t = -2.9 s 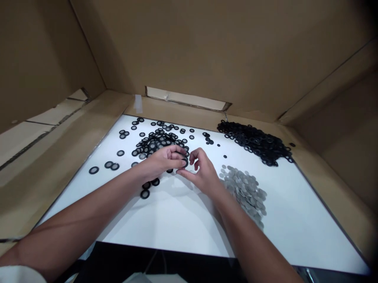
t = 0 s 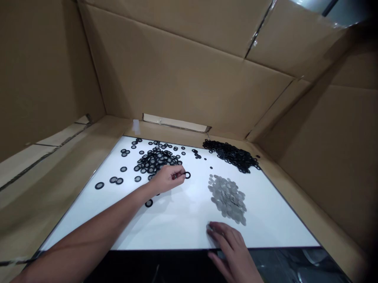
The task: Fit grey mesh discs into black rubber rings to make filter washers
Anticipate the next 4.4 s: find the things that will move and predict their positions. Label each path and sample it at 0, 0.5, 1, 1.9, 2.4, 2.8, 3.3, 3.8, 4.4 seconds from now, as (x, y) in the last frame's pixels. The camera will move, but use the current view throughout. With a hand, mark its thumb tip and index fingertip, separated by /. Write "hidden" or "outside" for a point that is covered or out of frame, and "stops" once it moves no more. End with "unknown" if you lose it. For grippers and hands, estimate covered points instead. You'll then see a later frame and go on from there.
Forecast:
black rubber ring: (187, 175) (188, 178) (183, 168) (184, 167) (185, 166) (184, 169) (186, 170) (184, 171) (181, 173)
grey mesh disc: (209, 227) (210, 224) (184, 166) (184, 166) (185, 166) (184, 169) (186, 170) (184, 171) (181, 173)
left hand: (184, 177)/(181, 180) (184, 178)/(181, 182) (181, 167)/(181, 172) (184, 166)/(184, 168) (185, 166)/(183, 167) (187, 169)/(185, 173) (187, 170)/(184, 174) (185, 172)/(182, 175) (184, 175)/(181, 177)
right hand: (212, 249)/(208, 230) (213, 223)/(210, 218) (184, 164)/(184, 165) (186, 166)/(185, 166) (188, 164)/(189, 170) (186, 166)/(190, 175) (188, 166)/(192, 175) (186, 169)/(189, 176) (182, 171)/(190, 179)

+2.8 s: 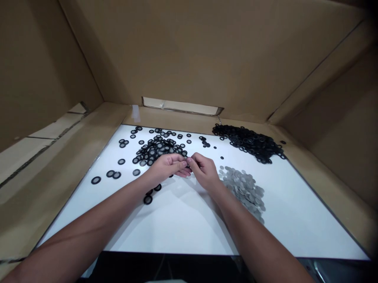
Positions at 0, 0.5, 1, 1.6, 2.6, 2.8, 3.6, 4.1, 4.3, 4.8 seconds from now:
black rubber ring: (187, 162) (189, 164) (187, 165) (184, 166) (184, 164) (184, 166) (186, 162) (184, 165) (181, 169) (184, 164)
grey mesh disc: (187, 162) (189, 164) (187, 165) (184, 166) (184, 164) (184, 166) (186, 162) (184, 165) (181, 169) (184, 164)
left hand: (190, 163)/(188, 166) (189, 164)/(187, 168) (188, 167)/(184, 170) (186, 170)/(184, 171) (186, 166)/(184, 166) (186, 166)/(184, 168) (188, 164)/(186, 166) (187, 167)/(178, 170) (184, 171)/(176, 173) (187, 166)/(182, 169)
right hand: (189, 159)/(194, 169) (191, 158)/(197, 170) (189, 162)/(193, 171) (185, 164)/(194, 173) (187, 162)/(192, 173) (185, 163)/(192, 173) (188, 160)/(192, 172) (187, 161)/(193, 175) (184, 166)/(192, 178) (186, 162)/(191, 174)

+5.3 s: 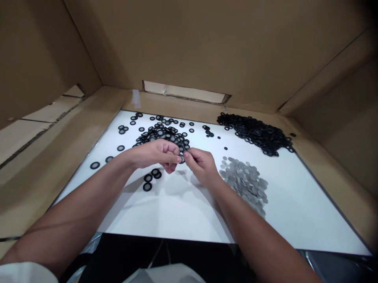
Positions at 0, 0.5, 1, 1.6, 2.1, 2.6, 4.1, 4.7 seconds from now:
left hand: (184, 161)/(174, 162) (187, 153)/(182, 156) (186, 153)/(176, 158) (186, 156)/(184, 158) (189, 157)/(184, 160) (188, 157)/(182, 160) (185, 155)/(178, 158) (185, 155)/(178, 159)
right hand: (184, 154)/(194, 166) (187, 149)/(192, 162) (187, 150)/(193, 163) (186, 152)/(194, 164) (186, 150)/(194, 162) (187, 150)/(196, 162) (179, 160)/(184, 150) (179, 161)/(183, 150)

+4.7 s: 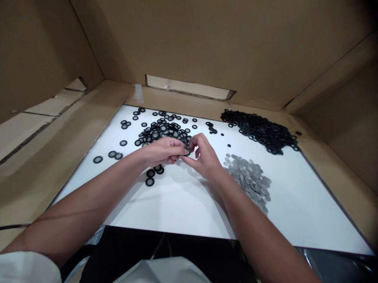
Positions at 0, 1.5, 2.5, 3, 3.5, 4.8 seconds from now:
left hand: (189, 151)/(181, 154) (190, 151)/(179, 155) (189, 151)/(180, 155) (190, 152)/(180, 156) (189, 152)/(179, 154) (174, 126)/(177, 125)
right hand: (182, 157)/(187, 146) (183, 156)/(187, 147) (182, 158)/(184, 150) (181, 159)/(188, 147) (183, 160)/(182, 150) (231, 120)/(232, 118)

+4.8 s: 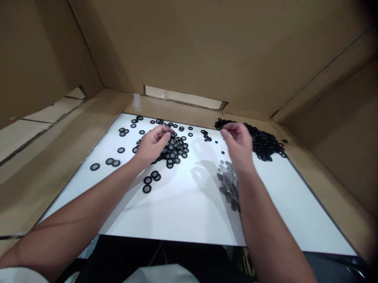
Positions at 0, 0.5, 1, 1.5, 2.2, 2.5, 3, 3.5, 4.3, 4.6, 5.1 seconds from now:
black rubber ring: hidden (227, 130) (214, 133) (195, 160) (189, 167) (187, 168) (188, 168) (188, 168) (189, 153) (188, 157) (190, 157)
grey mesh disc: hidden hidden hidden hidden (210, 234) (213, 240) (213, 240) (211, 239) (193, 150) (190, 154) (190, 157)
left hand: (171, 134)/(174, 133) (175, 141)/(180, 143) (184, 149)/(187, 148) (193, 164)/(191, 170) (185, 165)/(178, 171) (184, 165)/(178, 172) (185, 165)/(178, 171) (185, 167)/(180, 173) (185, 155)/(187, 159) (188, 156)/(189, 160) (192, 156)/(190, 161)
right hand: (223, 130)/(224, 128) (227, 133)/(226, 130) (215, 136)/(213, 125) (211, 176)/(206, 164) (216, 246)/(208, 238) (228, 240)/(218, 236) (233, 175)/(230, 174) (215, 241)/(216, 245) (192, 150)/(194, 146) (192, 154)/(190, 151) (191, 156)/(190, 154)

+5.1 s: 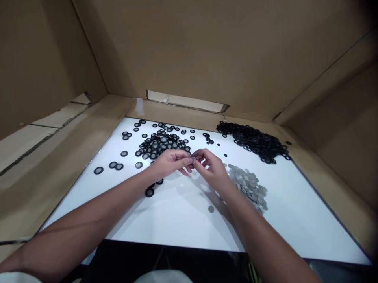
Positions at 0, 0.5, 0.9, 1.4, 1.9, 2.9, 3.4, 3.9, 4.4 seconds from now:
grey mesh disc: (193, 160) (194, 160) (194, 161) (193, 160) (194, 158) (195, 161) (189, 168) (190, 165) (191, 164)
left hand: (195, 160)/(193, 165) (195, 160)/(191, 166) (194, 161)/(189, 166) (194, 163)/(190, 165) (193, 158)/(194, 162) (195, 161)/(195, 164) (192, 171)/(187, 171) (193, 168)/(190, 170) (193, 165)/(185, 167)
right hand: (194, 160)/(193, 158) (196, 157)/(203, 169) (198, 157)/(203, 170) (194, 159)/(200, 169) (197, 157)/(201, 168) (198, 157)/(202, 170) (192, 163)/(199, 176) (192, 161)/(199, 172) (199, 156)/(201, 169)

